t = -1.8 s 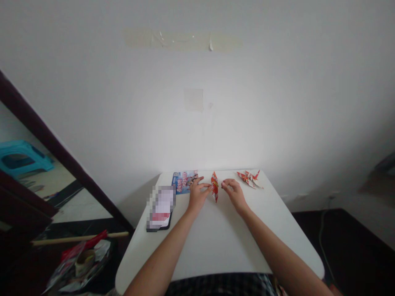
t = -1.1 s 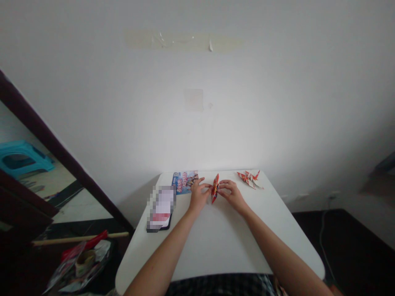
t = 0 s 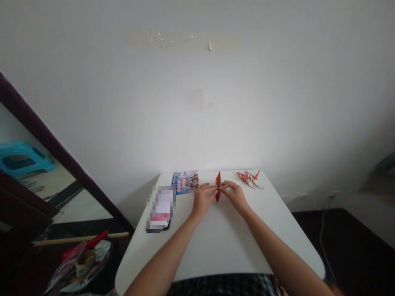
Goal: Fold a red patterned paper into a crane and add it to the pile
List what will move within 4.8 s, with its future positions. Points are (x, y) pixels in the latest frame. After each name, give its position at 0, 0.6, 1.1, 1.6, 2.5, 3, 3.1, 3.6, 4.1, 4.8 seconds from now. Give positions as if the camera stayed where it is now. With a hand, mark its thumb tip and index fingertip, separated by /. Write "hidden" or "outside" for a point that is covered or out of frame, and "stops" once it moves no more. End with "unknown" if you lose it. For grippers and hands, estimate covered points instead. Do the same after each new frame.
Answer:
red patterned origami paper: (218, 187) (217, 188) (217, 188) (218, 188) (217, 188) (216, 192) (216, 193) (217, 196) stops
left hand: (216, 191)/(219, 188) (217, 192)/(217, 188) (214, 190)/(216, 188) (214, 190)/(215, 185) (214, 190)/(215, 190) (213, 192)/(215, 190) (213, 193)/(216, 190) (214, 194)/(216, 191) (214, 194)/(216, 192) (213, 197)/(215, 195)

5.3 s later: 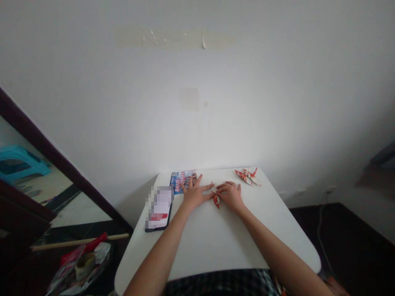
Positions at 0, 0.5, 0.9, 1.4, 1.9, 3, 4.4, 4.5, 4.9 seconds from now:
left hand: (214, 195)/(213, 186) (214, 194)/(212, 185) (214, 194)/(211, 183) (213, 195)/(212, 191) (213, 194)/(212, 187) (209, 190)/(203, 189) (217, 199)/(215, 195) (216, 197)/(213, 193) (213, 196)/(213, 192)
right hand: (217, 193)/(215, 194) (216, 193)/(215, 191) (216, 193)/(213, 187) (217, 193)/(216, 191) (217, 193)/(215, 190) (219, 191)/(219, 192) (220, 188)/(222, 185) (219, 190)/(221, 187) (218, 192)/(217, 189)

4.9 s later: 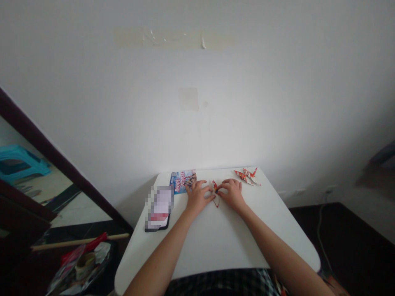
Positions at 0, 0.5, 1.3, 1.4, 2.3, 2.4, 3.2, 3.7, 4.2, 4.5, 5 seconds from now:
left hand: (213, 196)/(213, 192) (214, 196)/(213, 192) (215, 195)/(213, 186) (215, 195)/(213, 187) (214, 193)/(210, 186) (214, 193)/(209, 184) (213, 194)/(215, 189) (214, 194)/(212, 186) (214, 193)/(209, 182) (213, 193)/(208, 181) (212, 191)/(212, 189)

